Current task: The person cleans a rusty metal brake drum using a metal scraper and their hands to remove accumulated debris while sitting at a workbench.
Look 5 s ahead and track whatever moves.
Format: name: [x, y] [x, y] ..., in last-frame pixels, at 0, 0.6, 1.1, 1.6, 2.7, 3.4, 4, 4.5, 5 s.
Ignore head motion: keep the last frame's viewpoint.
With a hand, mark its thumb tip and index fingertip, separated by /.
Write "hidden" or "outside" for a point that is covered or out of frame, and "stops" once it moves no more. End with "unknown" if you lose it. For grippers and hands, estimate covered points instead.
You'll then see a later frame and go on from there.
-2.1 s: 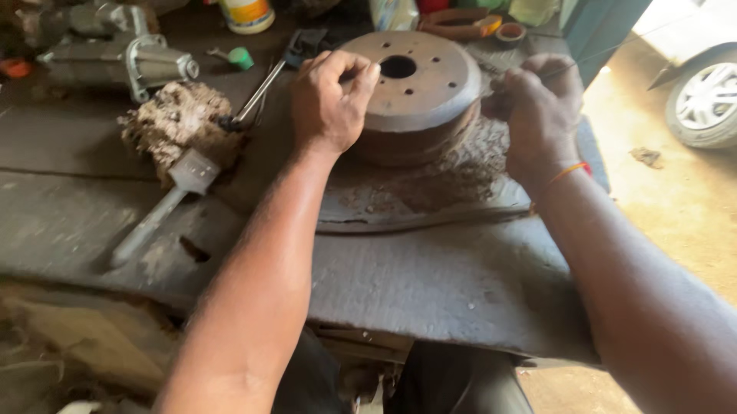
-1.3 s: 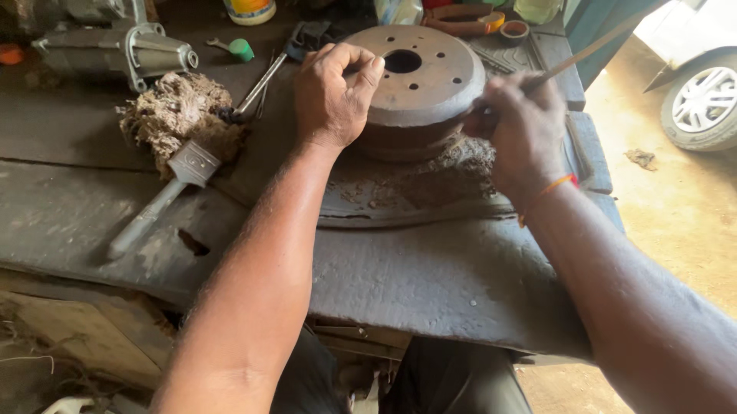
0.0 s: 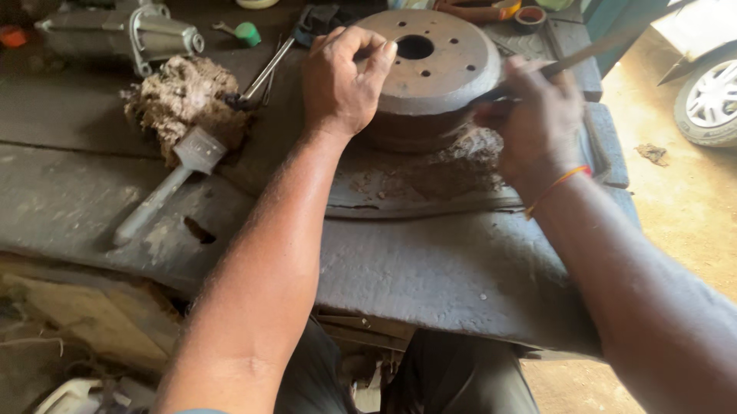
long flat metal scraper blade: [576, 59] [544, 69] [532, 72] [585, 50] [575, 48] [603, 51] [615, 42] [587, 60] [583, 63]
right hand: [520, 61]/[525, 64] [512, 65]/[516, 64] [508, 64]/[515, 63] [544, 49]/[553, 54] [505, 71]/[515, 73] [538, 57]/[550, 53] [522, 75]/[528, 61] [505, 105]/[502, 101] [519, 90]/[514, 86]

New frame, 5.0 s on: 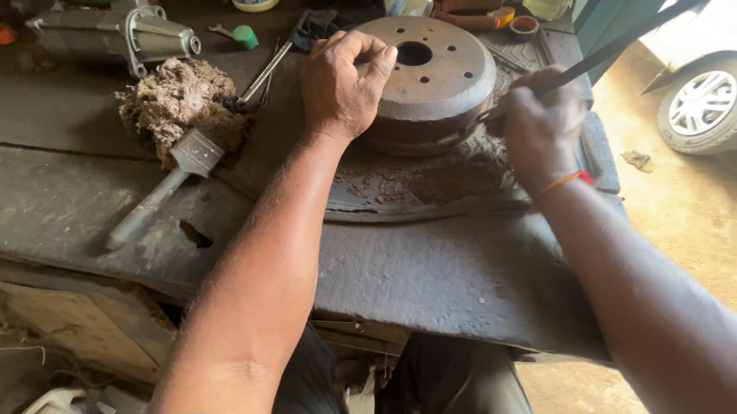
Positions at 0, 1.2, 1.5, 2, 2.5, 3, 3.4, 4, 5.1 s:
rusty metal brake drum: [419, 84] [423, 83] [414, 83] [435, 84] [436, 81] [435, 79] [431, 75] stops
long flat metal scraper blade: [582, 68] [566, 67] [645, 67] [606, 67] [608, 55] [603, 58] [602, 53] [620, 55] [607, 63]
left hand: [392, 50]/[377, 56] [397, 49]/[381, 55] [406, 55]/[392, 51] [455, 75]/[431, 22] [462, 45]/[428, 8] [358, 37]/[334, 23] [367, 55]/[345, 47] [366, 61]/[347, 56] [365, 61]/[347, 60]
right hand: [519, 94]/[514, 90] [513, 81]/[519, 75] [581, 84]/[584, 65] [569, 77]/[569, 59] [559, 63]/[574, 48] [541, 79]/[559, 59] [550, 71]/[565, 55] [552, 64]/[569, 54] [539, 71]/[556, 63]

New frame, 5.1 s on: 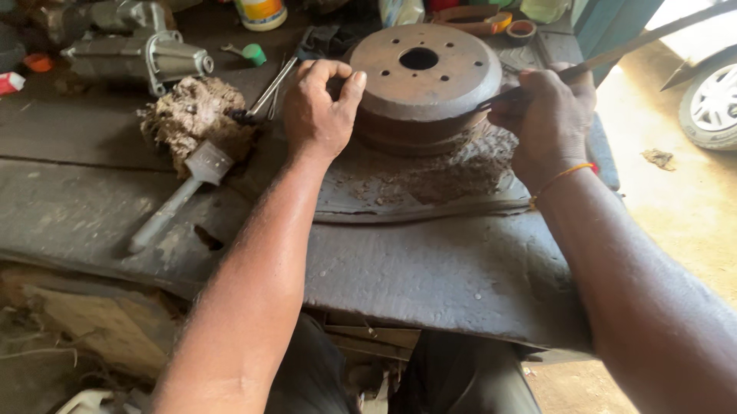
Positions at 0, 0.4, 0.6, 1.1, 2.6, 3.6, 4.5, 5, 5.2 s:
long flat metal scraper blade: [593, 63] [566, 62] [588, 56] [591, 53] [551, 50] [531, 51] [602, 49] [616, 59] [609, 56]
right hand: [528, 75]/[544, 66] [518, 82]/[532, 72] [525, 76]/[536, 65] [528, 73]/[541, 62] [480, 89]/[503, 76] [458, 93]/[484, 85] [526, 73]/[533, 63] [514, 88]/[513, 80] [508, 89]/[504, 79]

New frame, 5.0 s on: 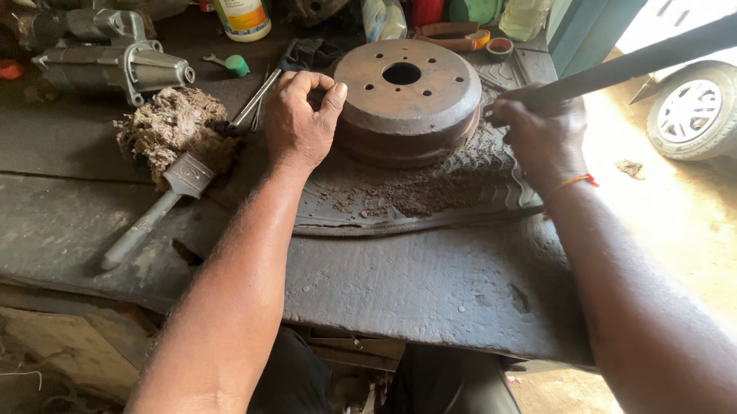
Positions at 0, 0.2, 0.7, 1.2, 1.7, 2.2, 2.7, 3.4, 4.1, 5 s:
long flat metal scraper blade: [599, 77] [592, 74] [604, 72] [582, 69] [568, 78] [570, 80] [553, 84] [544, 93] [523, 94] [591, 72]
right hand: [502, 102]/[500, 95] [496, 103]/[492, 93] [519, 93]/[525, 85] [495, 94]/[500, 95] [500, 84]/[505, 94] [496, 108]/[492, 105] [484, 119]/[475, 120] [473, 125]/[479, 124] [459, 129]/[466, 127] [522, 97]/[516, 93]

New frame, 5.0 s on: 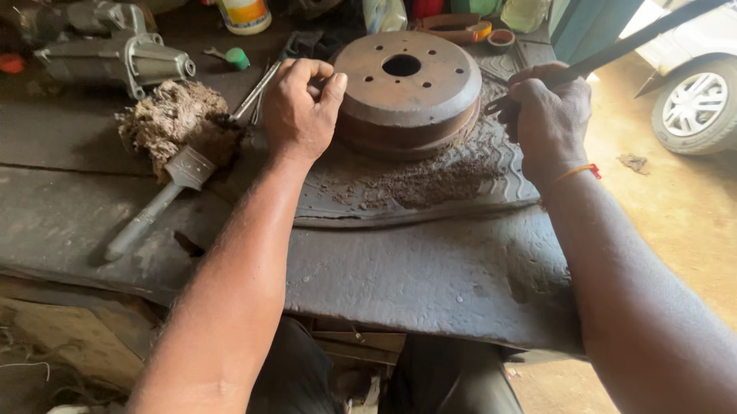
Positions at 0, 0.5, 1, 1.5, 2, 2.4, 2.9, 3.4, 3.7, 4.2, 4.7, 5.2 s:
rusty metal brake drum: [407, 94] [408, 99] [402, 96] [403, 92] [398, 96] [386, 100] [386, 100] [386, 100] [401, 96] stops
long flat metal scraper blade: [593, 63] [611, 72] [601, 76] [584, 75] [546, 104] [562, 99] [473, 60] [511, 114] [591, 121] [602, 109] [587, 111] [583, 119]
left hand: [344, 79]/[330, 77] [332, 73]/[320, 77] [335, 76]/[323, 84] [338, 74]/[327, 84] [339, 73]/[329, 80] [361, 74]/[356, 68] [393, 83]/[388, 86] [421, 116]/[409, 107] [352, 71]/[341, 68] [348, 72]/[333, 66] [351, 73]/[337, 69] [347, 75]/[333, 75]
right hand: [523, 89]/[517, 85] [522, 82]/[516, 69] [499, 89]/[494, 78] [497, 109]/[488, 100] [459, 135]/[447, 131] [481, 107]/[483, 93] [449, 121]/[453, 135] [445, 101]/[449, 104] [468, 101]/[491, 116] [499, 113]/[509, 115] [478, 130]/[493, 132] [472, 120]/[497, 134]

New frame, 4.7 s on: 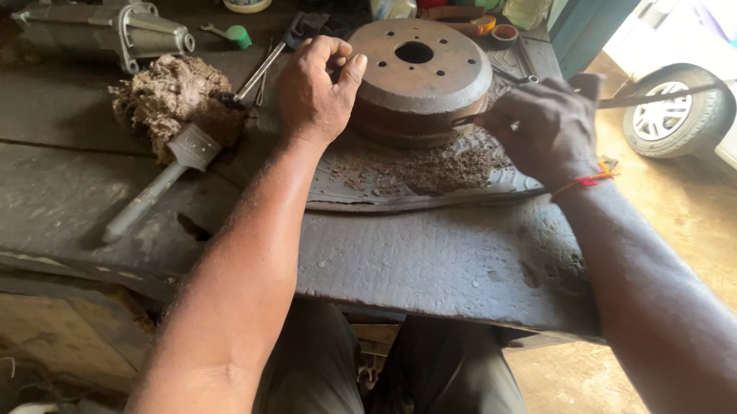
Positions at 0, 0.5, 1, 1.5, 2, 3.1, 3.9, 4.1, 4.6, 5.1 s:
long flat metal scraper blade: [593, 105] [592, 113] [597, 111] [591, 110] [599, 111] [595, 103] [588, 112] [589, 108] [563, 114] [572, 109]
left hand: [362, 55]/[346, 50] [357, 57]/[341, 57] [356, 60]/[342, 59] [357, 58]/[344, 62] [358, 59]/[343, 57] [348, 63]/[334, 63] [362, 59]/[347, 59] [355, 63]/[341, 63] [349, 64]/[334, 62] [351, 68]/[337, 68]
right hand: [484, 120]/[499, 124] [481, 110]/[505, 125] [485, 110]/[509, 127] [483, 111]/[514, 129] [470, 118]/[498, 127] [476, 111]/[502, 120] [463, 114]/[492, 119] [471, 113]/[500, 122] [440, 121]/[459, 116] [450, 114]/[469, 112]

